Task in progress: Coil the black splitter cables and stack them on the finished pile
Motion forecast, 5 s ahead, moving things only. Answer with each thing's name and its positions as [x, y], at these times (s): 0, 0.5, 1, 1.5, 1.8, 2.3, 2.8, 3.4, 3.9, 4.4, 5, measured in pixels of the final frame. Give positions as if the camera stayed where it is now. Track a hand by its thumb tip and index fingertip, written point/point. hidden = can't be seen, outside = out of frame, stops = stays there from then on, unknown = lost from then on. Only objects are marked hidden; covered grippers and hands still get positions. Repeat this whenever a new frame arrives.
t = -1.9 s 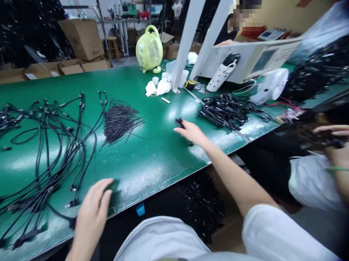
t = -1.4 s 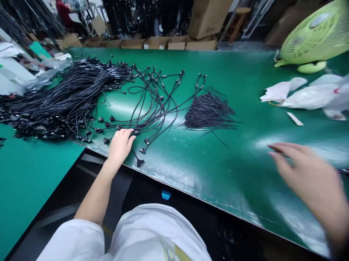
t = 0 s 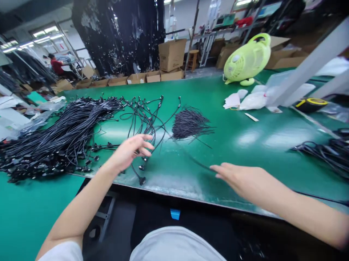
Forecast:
black splitter cable: [185, 153] [182, 145] [175, 144] [183, 161] [185, 162] [187, 174] [195, 181] [205, 179] [206, 188] [174, 160] [187, 175]
left hand: [143, 136]/[149, 137] [155, 148]/[161, 153] [157, 142]/[159, 149] [187, 172]/[186, 174] [182, 162]/[187, 173] [193, 182]/[194, 182] [197, 182]/[199, 190] [208, 186]/[211, 195] [209, 187]/[215, 202] [174, 155]/[178, 158] [188, 175]/[186, 187]
right hand: [222, 169]/[213, 169] [224, 153]/[218, 152] [222, 185]/[221, 189] [189, 172]/[193, 176] [192, 153]/[190, 161] [192, 155]/[184, 160] [187, 153]/[185, 159] [199, 152]/[198, 157] [201, 150]/[198, 163] [179, 176]/[182, 169] [190, 178]/[185, 174]

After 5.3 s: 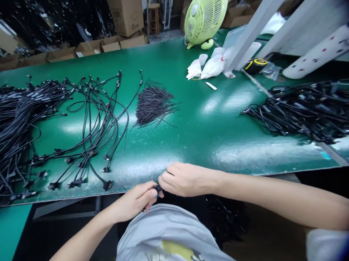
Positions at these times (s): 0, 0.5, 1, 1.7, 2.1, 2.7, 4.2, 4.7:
black splitter cable: [158, 188] [159, 176] [143, 152] [152, 155] [153, 160] [145, 152] [139, 155] [153, 166]
black twist tie: hidden hidden [147, 121] [149, 162] [147, 169] [145, 159] [138, 157] [151, 168]
left hand: [158, 188]/[159, 198] [159, 179]/[156, 187] [142, 157]/[145, 163] [150, 163]/[152, 149] [152, 164]/[154, 168] [145, 158]/[149, 149] [147, 158]/[149, 157] [152, 175]/[155, 168]
right hand: [163, 187]/[167, 183] [168, 174]/[169, 177] [146, 119]/[153, 120] [152, 170]/[155, 172] [153, 178]/[149, 167] [147, 166]/[151, 165] [158, 163]/[152, 159] [156, 158]/[156, 154]

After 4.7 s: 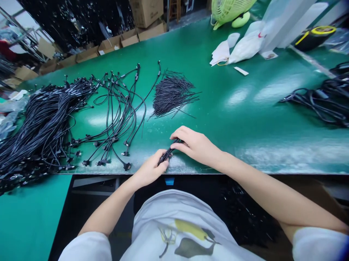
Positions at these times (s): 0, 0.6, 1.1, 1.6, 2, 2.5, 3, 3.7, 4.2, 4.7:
black splitter cable: [168, 153] [171, 155] [173, 158] [177, 162] [170, 163] [165, 155] [168, 155] [169, 152] [239, 116] hidden
black twist tie: [167, 154] [168, 159] [171, 160] [175, 164] [168, 165] hidden hidden hidden hidden hidden
left hand: [167, 161]/[170, 155] [171, 156]/[179, 158] [175, 158]/[177, 165] [177, 166]/[178, 170] [168, 161]/[177, 164] [167, 160]/[168, 149] [165, 159]/[166, 150] [165, 152]/[173, 144] [148, 151]/[148, 138] [112, 144]/[111, 137]
right hand: [172, 145]/[172, 142] [182, 147]/[180, 149] [179, 149]/[177, 152] [183, 159]/[183, 159] [177, 159]/[176, 150] [172, 161]/[168, 147] [168, 165]/[166, 154] [169, 156]/[174, 152] [232, 123]/[237, 125] [202, 119]/[197, 117]

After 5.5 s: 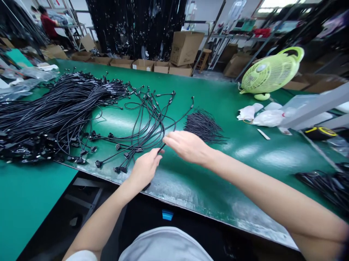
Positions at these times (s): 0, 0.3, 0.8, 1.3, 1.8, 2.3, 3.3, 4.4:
black splitter cable: [161, 148] [161, 119] [173, 145] [172, 151] [193, 180] [188, 173] [187, 170] [196, 194]
left hand: [159, 155]/[162, 151] [119, 158]/[127, 163] [144, 156]/[150, 151] [149, 157]/[158, 159] [215, 196]/[214, 196] [189, 163]/[194, 178] [183, 165]/[196, 167] [206, 217]/[210, 198]
right hand: [168, 140]/[168, 141] [205, 89]/[203, 91] [226, 160]/[213, 159] [234, 166]/[224, 161] [221, 187]/[214, 187] [222, 167]/[212, 175] [218, 167]/[206, 168] [200, 185]/[194, 180]

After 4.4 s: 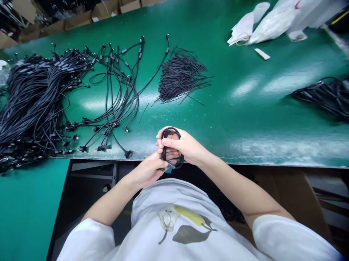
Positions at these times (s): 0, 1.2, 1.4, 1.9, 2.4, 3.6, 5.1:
black splitter cable: [172, 148] [180, 145] [182, 148] [187, 146] [182, 146] [186, 145] [178, 164]
left hand: [171, 165]/[177, 148] [189, 173]/[191, 156] [195, 174]/[193, 157] [190, 158]/[193, 163] [198, 160]/[189, 161] [186, 161]/[194, 151] [186, 168]/[180, 172]
right hand: [160, 140]/[159, 137] [172, 129]/[171, 138] [170, 128]/[173, 135] [171, 128]/[172, 132] [171, 128]/[173, 132] [184, 122]/[180, 131] [191, 163]/[188, 161]

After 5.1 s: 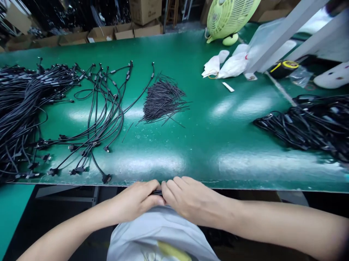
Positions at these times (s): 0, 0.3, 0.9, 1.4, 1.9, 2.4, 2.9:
black splitter cable: [157, 192] [163, 193] [163, 177] [155, 183] [110, 166] [120, 162] [143, 168]
black twist tie: [127, 132] [127, 132] [127, 132] [127, 132] [128, 128] [118, 162] hidden
left hand: [165, 197]/[159, 200] [164, 193]/[162, 205] [155, 179]/[156, 184] [155, 184]/[155, 196] [109, 170]/[118, 172] [118, 167]/[126, 155] [140, 174]/[149, 171]
right hand: [169, 192]/[167, 188] [171, 191]/[175, 190] [167, 175]/[171, 179] [158, 181]/[166, 184] [131, 128]/[131, 127] [128, 161]/[133, 163] [140, 183]/[139, 179]

